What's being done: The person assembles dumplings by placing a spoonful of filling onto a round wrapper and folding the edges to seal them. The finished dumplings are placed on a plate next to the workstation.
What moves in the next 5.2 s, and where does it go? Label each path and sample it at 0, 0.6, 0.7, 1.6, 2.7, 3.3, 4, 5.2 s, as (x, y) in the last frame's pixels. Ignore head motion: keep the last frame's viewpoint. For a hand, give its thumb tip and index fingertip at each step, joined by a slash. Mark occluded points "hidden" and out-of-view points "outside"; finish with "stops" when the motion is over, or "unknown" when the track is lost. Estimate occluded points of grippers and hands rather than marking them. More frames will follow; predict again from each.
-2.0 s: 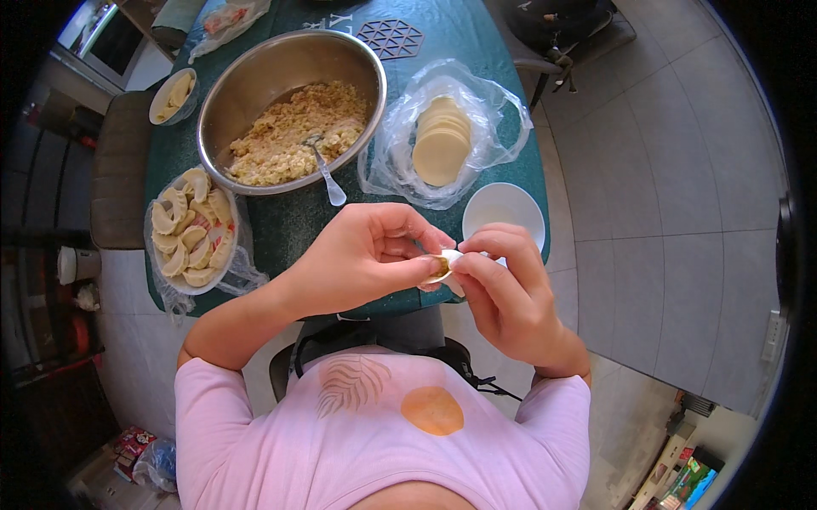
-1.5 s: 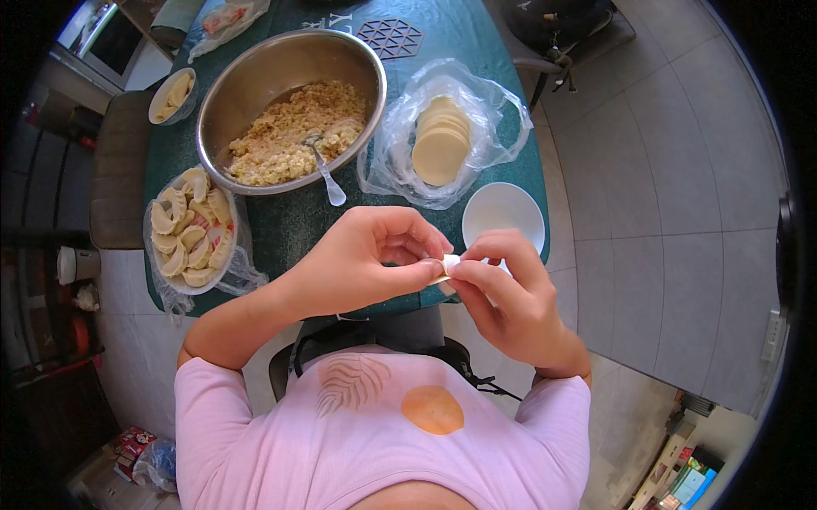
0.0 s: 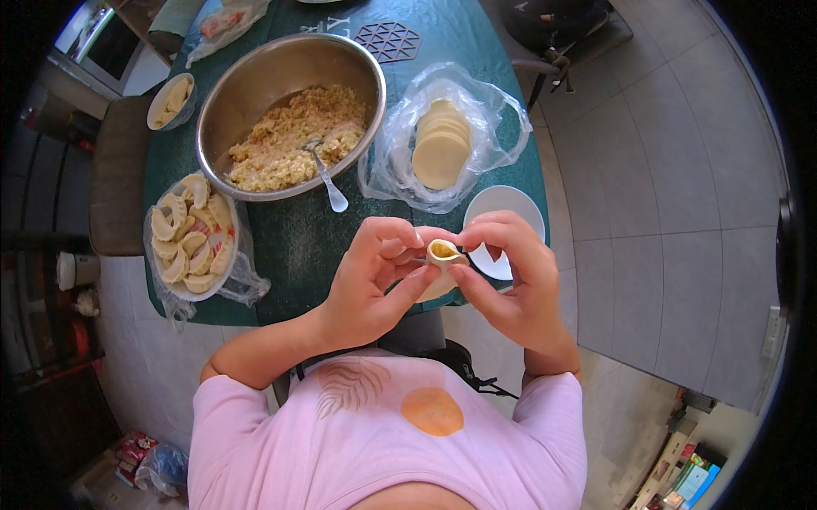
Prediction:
crescent dumpling: (440, 266) (434, 271) (435, 270) (426, 268) (265, 298) (242, 305) (251, 300) (199, 193)
left hand: (429, 276)/(419, 238) (422, 278)/(432, 243) (422, 278)/(427, 241) (412, 270)/(415, 231) (260, 314)/(254, 284) (245, 316)/(230, 290) (242, 312)/(232, 282) (192, 320)/(188, 310)
right hand: (457, 266)/(466, 243) (452, 261)/(454, 239) (451, 261)/(454, 241) (440, 264)/(445, 229) (274, 317)/(264, 289) (248, 314)/(231, 295) (244, 315)/(242, 288) (198, 207)/(209, 183)

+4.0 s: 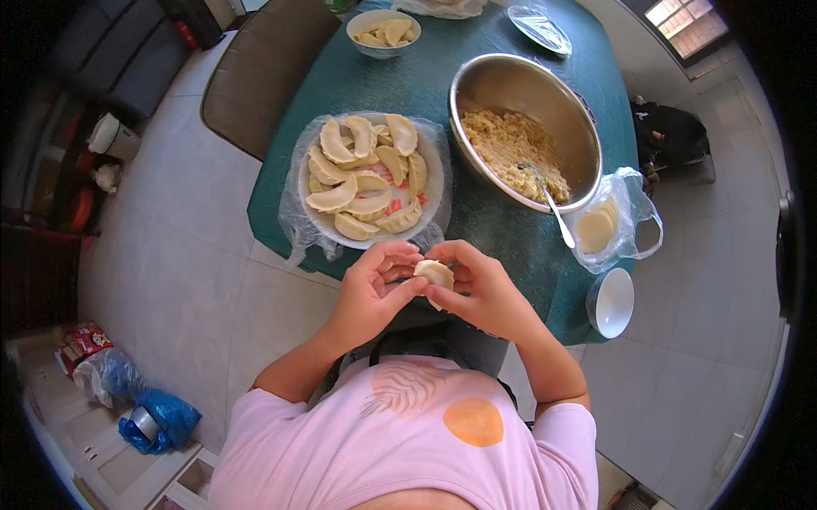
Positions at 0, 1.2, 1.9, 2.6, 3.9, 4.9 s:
crescent dumpling: (434, 275) (386, 136) (382, 162) stops
left hand: (420, 283)/(418, 248) (332, 264)/(332, 251) (350, 258)/(351, 238) (465, 277)/(478, 264) (591, 208)/(607, 186) (590, 233)/(582, 233)
right hand: (427, 288)/(430, 259) (381, 149)/(403, 134) (553, 298)/(553, 297) (600, 230)/(600, 224) (618, 219)/(618, 204) (596, 238)/(597, 234)

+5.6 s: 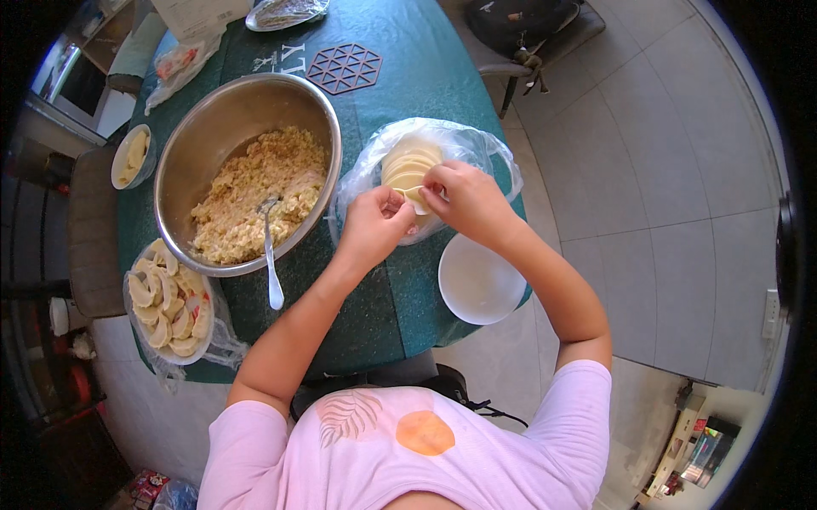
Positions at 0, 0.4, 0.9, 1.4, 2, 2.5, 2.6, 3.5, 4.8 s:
round dumpling wrapper: (408, 208) (401, 214) (392, 265) (381, 267) (387, 326) (303, 338) (296, 340) hidden (288, 334)
round dumpling wrapper: (420, 200) (416, 185) (407, 198) (394, 204) stops
metal spoon: (271, 251) (271, 251) (271, 251) (271, 251) (271, 251) (261, 223) (260, 215) (211, 172) (251, 158)
left hand: (410, 205)/(408, 207) (392, 226)/(389, 226) (368, 278)/(372, 277) (342, 268)/(356, 265) (382, 328)/(380, 297) (300, 348)/(297, 323) (293, 345)/(290, 325) unknown
right hand: (427, 190)/(432, 183) (439, 168)/(441, 168) (429, 175)/(430, 168) (433, 262)/(396, 230) (391, 306)/(381, 286) (301, 252)/(274, 239) (301, 242)/(277, 227) (228, 134)/(235, 147) (268, 137)/(276, 141)

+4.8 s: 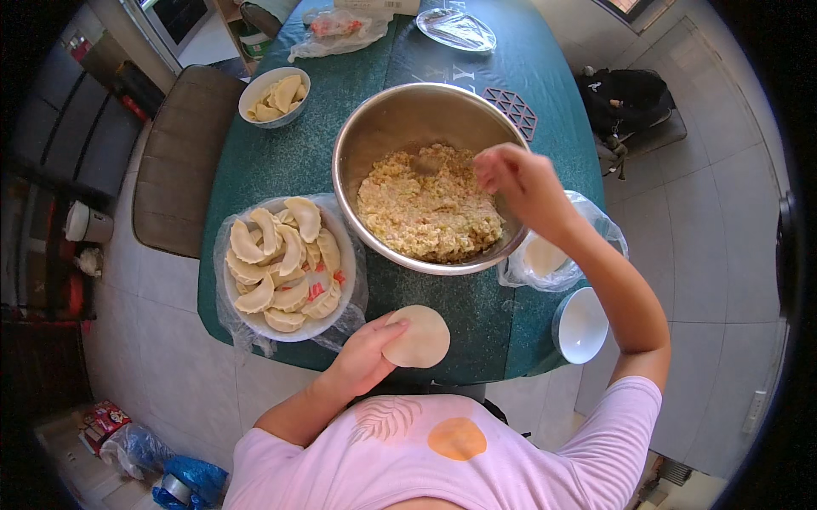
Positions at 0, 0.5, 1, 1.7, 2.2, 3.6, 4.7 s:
round dumpling wrapper: (415, 337) (403, 332) (378, 289) (434, 223) (435, 223) (351, 217) (379, 208)
metal spoon: (457, 167) (429, 185) (458, 173) (481, 241) (499, 254) (474, 213) (502, 161)
left hand: (404, 321)/(422, 313) (392, 319)/(406, 308) (358, 269)/(381, 251) (401, 191)/(438, 180) (400, 195)/(438, 183) (322, 234)/(353, 190) (357, 234)/(382, 183)
right hand: (488, 160)/(484, 164) (468, 166)/(457, 178) (528, 152)/(509, 161) (530, 315)/(534, 283) (558, 333)/(559, 307) (508, 222)/(510, 223) (601, 161)/(573, 164)

